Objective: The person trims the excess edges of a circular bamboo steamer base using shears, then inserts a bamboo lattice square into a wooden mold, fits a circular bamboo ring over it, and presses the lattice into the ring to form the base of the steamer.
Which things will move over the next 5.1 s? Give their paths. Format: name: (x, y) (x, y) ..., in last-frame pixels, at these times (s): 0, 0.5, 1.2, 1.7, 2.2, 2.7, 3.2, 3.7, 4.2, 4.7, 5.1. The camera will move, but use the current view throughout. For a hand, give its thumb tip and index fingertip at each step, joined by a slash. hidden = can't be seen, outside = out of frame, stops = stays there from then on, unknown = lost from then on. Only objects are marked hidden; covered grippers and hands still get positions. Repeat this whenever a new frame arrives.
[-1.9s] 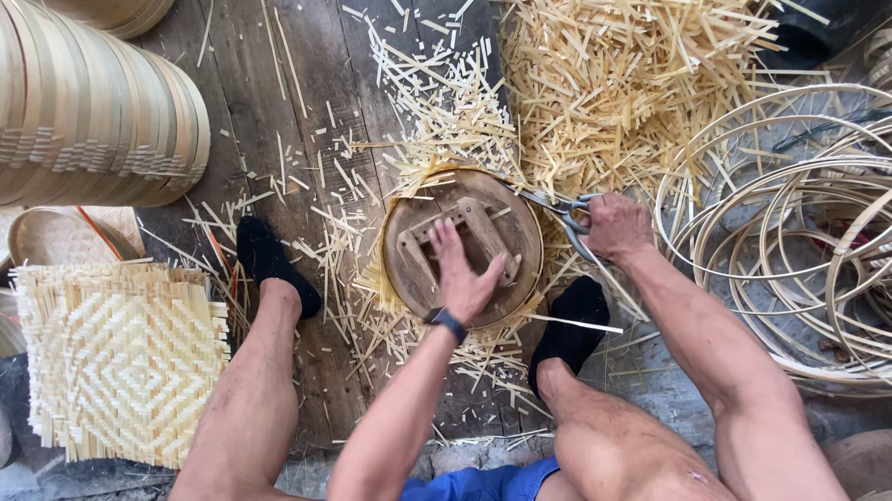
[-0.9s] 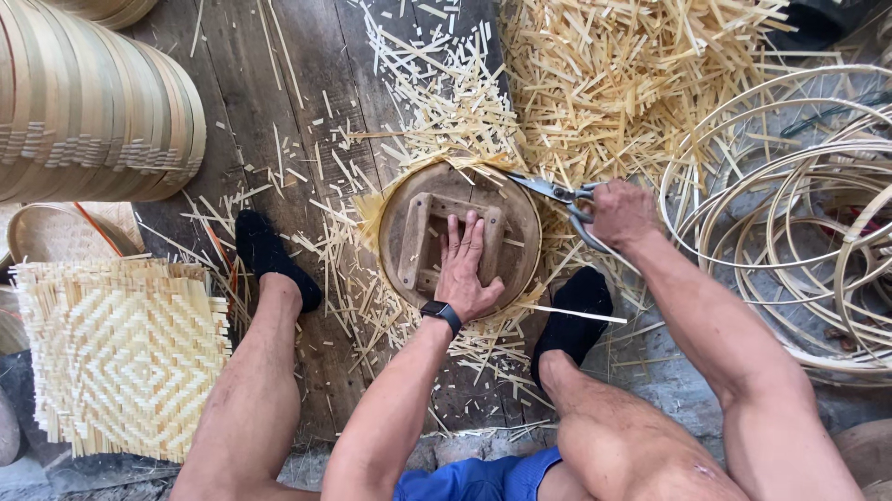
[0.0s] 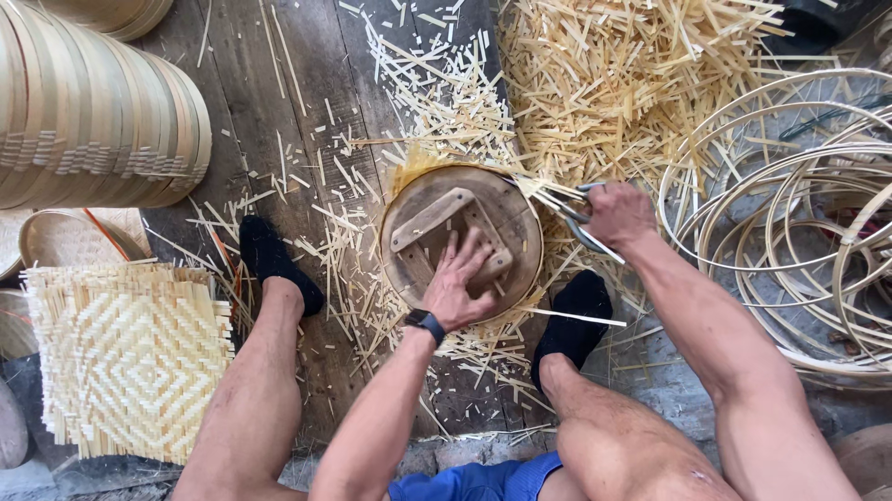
metal shears: (571, 209) (562, 206) (564, 206) (560, 200) (570, 218) (559, 209) (574, 181) (628, 248) (597, 157) (593, 183) (593, 183)
round wooden mold: (461, 244) (460, 249) (463, 252) (462, 254) (464, 256) (468, 260) (470, 262) (469, 263) (468, 261) (479, 259) (479, 259)
round woven bamboo steamer base: (461, 244) (460, 249) (463, 252) (462, 255) (464, 256) (469, 260) (471, 262) (471, 262) (471, 260) (477, 259) (480, 259)
left hand: (487, 290)/(476, 230) (509, 273)/(465, 225) (500, 298)/(480, 235) (483, 310)/(482, 248) (481, 313)/(485, 250) (458, 311)/(489, 272) (454, 316)/(489, 276) (464, 317)/(492, 275) (480, 295)/(485, 275) (487, 172)/(477, 178) (491, 177)/(476, 175)
right hand: (583, 207)/(602, 208) (573, 206)/(595, 201) (576, 200)/(592, 193) (590, 199)/(598, 194) (576, 236)/(603, 213) (577, 217)/(605, 215) (592, 194)/(610, 203) (623, 270)/(646, 260) (595, 177)/(619, 182) (541, 235)/(549, 232) (541, 236)/(552, 237)

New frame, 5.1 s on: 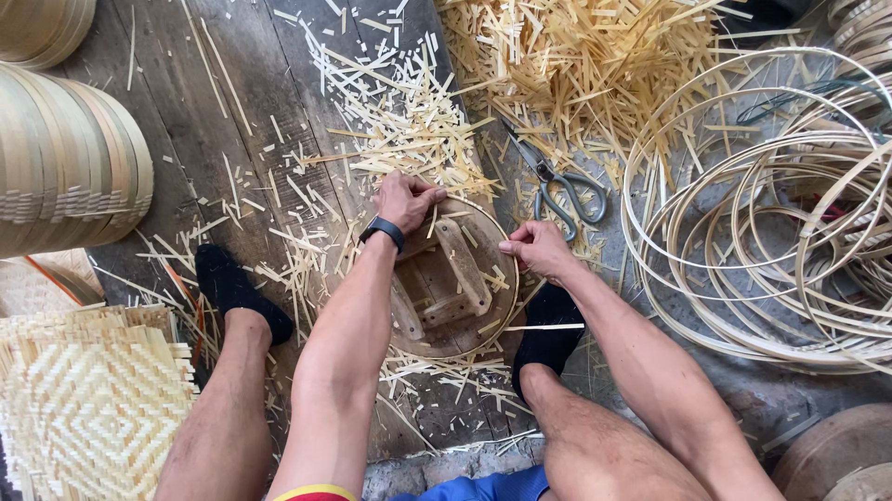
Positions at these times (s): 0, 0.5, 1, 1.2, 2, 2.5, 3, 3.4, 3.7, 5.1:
round wooden mold: (442, 277) (431, 285) (432, 280) (432, 278) (427, 249) (389, 246) (480, 282) (449, 264) (492, 301) (386, 260)
round woven bamboo steamer base: (442, 277) (428, 288) (426, 285) (425, 284) (423, 254) (357, 268) (343, 260) (303, 265) (389, 270) outside
left hand: (444, 191)/(429, 190) (354, 268)/(352, 264) (374, 319)/(372, 320) (376, 321)/(377, 320) (421, 329)/(413, 330) (353, 293)/(334, 296) (314, 283)/(314, 244) (185, 258)/(230, 267) (293, 234)/(309, 236) outside
right hand: (501, 247)/(512, 247) (499, 278)/(507, 266) (502, 275)/(510, 265) (501, 274)/(508, 265) (507, 266)/(511, 268) (412, 256)/(409, 234) (557, 253)/(513, 233) (500, 248)/(468, 235) (520, 270)/(501, 271) (513, 317)/(513, 305)

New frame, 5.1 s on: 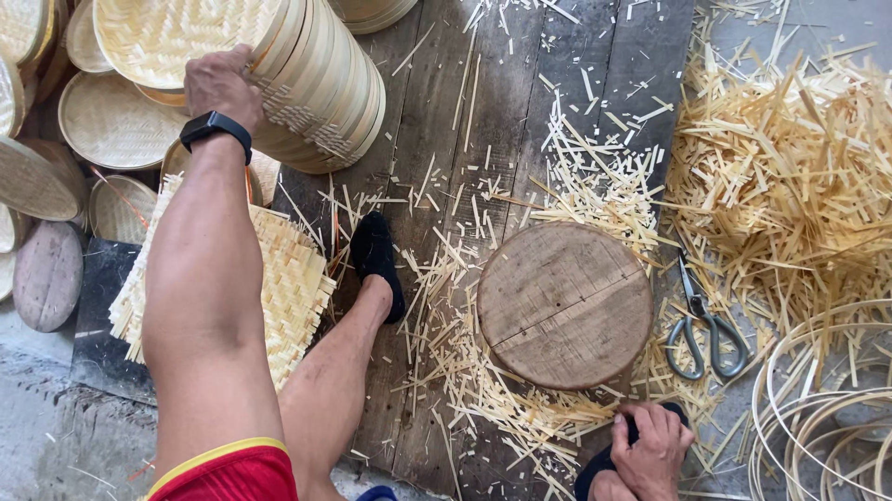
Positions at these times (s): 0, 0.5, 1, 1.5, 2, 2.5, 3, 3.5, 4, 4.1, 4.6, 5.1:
round woven bamboo steamer base: (188, 25) (192, 41) (216, 92) stops
woven bamboo lattice square: (251, 292) (251, 292) (225, 289) (236, 312) (576, 327) (574, 313) (618, 318) (580, 310) (565, 304) (567, 306) (581, 303) (581, 303)
thin bamboo ring: hidden hidden hidden hidden hidden hidden hidden hidden outside outside (884, 344) outside
left hand: (243, 82)/(249, 51) (240, 86)/(243, 68) (322, 340)/(275, 291) (223, 327)/(231, 311) (554, 440)/(565, 398) (481, 300)/(470, 296) (589, 391)/(586, 390) (500, 305)/(482, 284) (503, 304)/(474, 275) (504, 305)/(467, 273) (532, 270)/(541, 266) (575, 382)/(601, 389)
right hand: (619, 419)/(624, 408) (620, 421)/(624, 411) (623, 422)/(626, 414) (629, 415)/(631, 410) (649, 369)/(653, 365) (649, 358)/(701, 347) (577, 357)/(580, 326) (571, 365)/(584, 320) outside outside outside (703, 457)/(783, 369)

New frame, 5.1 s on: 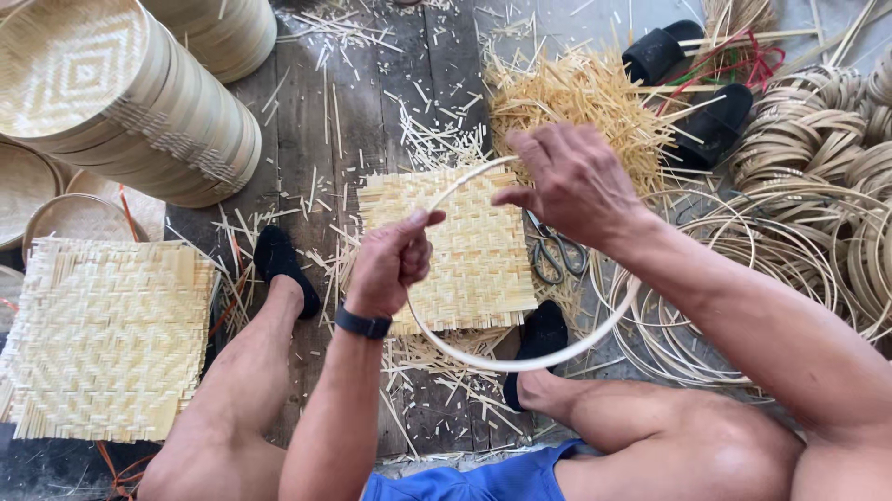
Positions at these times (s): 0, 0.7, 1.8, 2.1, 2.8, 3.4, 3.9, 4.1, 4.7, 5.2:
woven bamboo lattice square: (449, 250) (449, 250) (449, 250) (449, 250) (449, 250) (449, 250) (449, 250) (452, 220) (462, 232) (453, 250)
thin bamboo ring: (523, 262) (447, 169) (436, 207) (438, 234) (442, 229) (453, 243) (450, 247) (459, 236) (462, 240) (454, 247)
left hand: (419, 218)/(441, 223) (311, 199)/(336, 197) (345, 226)/(345, 216) (366, 257)/(356, 244) (373, 247)/(367, 241) (385, 254)/(379, 250) (387, 257)/(381, 255) (425, 197)/(411, 178) (452, 171)/(455, 164) (451, 166)/(445, 180)
right hand: (491, 203)/(515, 140) (576, 109)/(535, 144) (520, 202)/(525, 189) (507, 227)/(508, 213) (512, 221)/(516, 216) (524, 233)/(527, 227) (526, 235)/(530, 233) (444, 284)/(452, 238) (435, 274)/(440, 263) (470, 158)/(469, 169)

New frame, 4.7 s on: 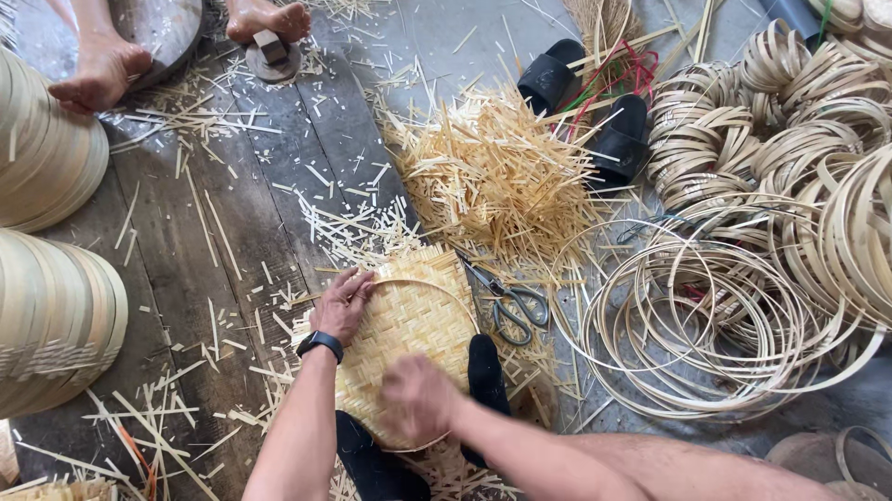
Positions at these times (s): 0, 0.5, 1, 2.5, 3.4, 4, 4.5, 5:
metal shears: (505, 298) (505, 298) (505, 298) (505, 298) (505, 298) (505, 298) (485, 316) (502, 347)
round wooden mold: hidden hidden hidden hidden hidden (397, 379) (400, 392) (387, 399)
woven bamboo lattice square: (401, 348) (398, 368) (393, 367) (406, 370) (395, 376) (398, 376) (401, 391) (387, 399)
thin bamboo ring: (404, 363) (397, 370) (393, 367) (402, 375) (395, 385) (397, 379) (400, 392) (387, 399)
left hand: (370, 286)/(371, 274) (368, 279)/(365, 290) (367, 278)/(365, 294) (310, 345)/(323, 366) (300, 408)/(310, 413) (293, 406)/(319, 393) (423, 346)/(357, 364) (438, 393)/(398, 354)
right hand: (384, 420)/(386, 402) (386, 269)/(389, 277) (423, 272)/(431, 302) (380, 473)/(353, 445) (467, 353)/(472, 348) (475, 324)/(454, 340) (512, 354)/(516, 325) (498, 362)/(516, 341)

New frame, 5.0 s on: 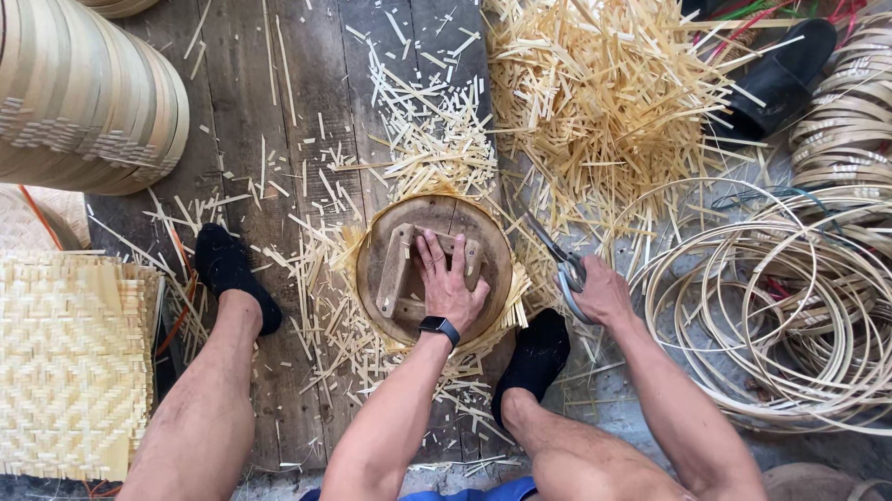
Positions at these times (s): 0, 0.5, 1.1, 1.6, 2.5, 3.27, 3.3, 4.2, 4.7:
metal shears: (564, 264) (542, 255) (531, 242) (526, 239) (541, 244) (525, 231) (530, 232) (514, 233) (506, 228)
left hand: (484, 283)/(458, 233) (481, 296)/(465, 239) (471, 309)/(481, 255) (489, 278)/(437, 248) (475, 314)/(461, 257) (449, 328)/(462, 274) (446, 327)/(462, 275) (489, 309)/(468, 244) (474, 323)/(478, 256)
right hand: (554, 276)/(581, 264) (556, 262)/(571, 263) (533, 247)/(561, 237) (533, 250)/(559, 235) (549, 249)/(571, 239) (547, 240)/(562, 243) (553, 242)/(569, 249) (533, 243)/(553, 226) (523, 236)/(546, 227)

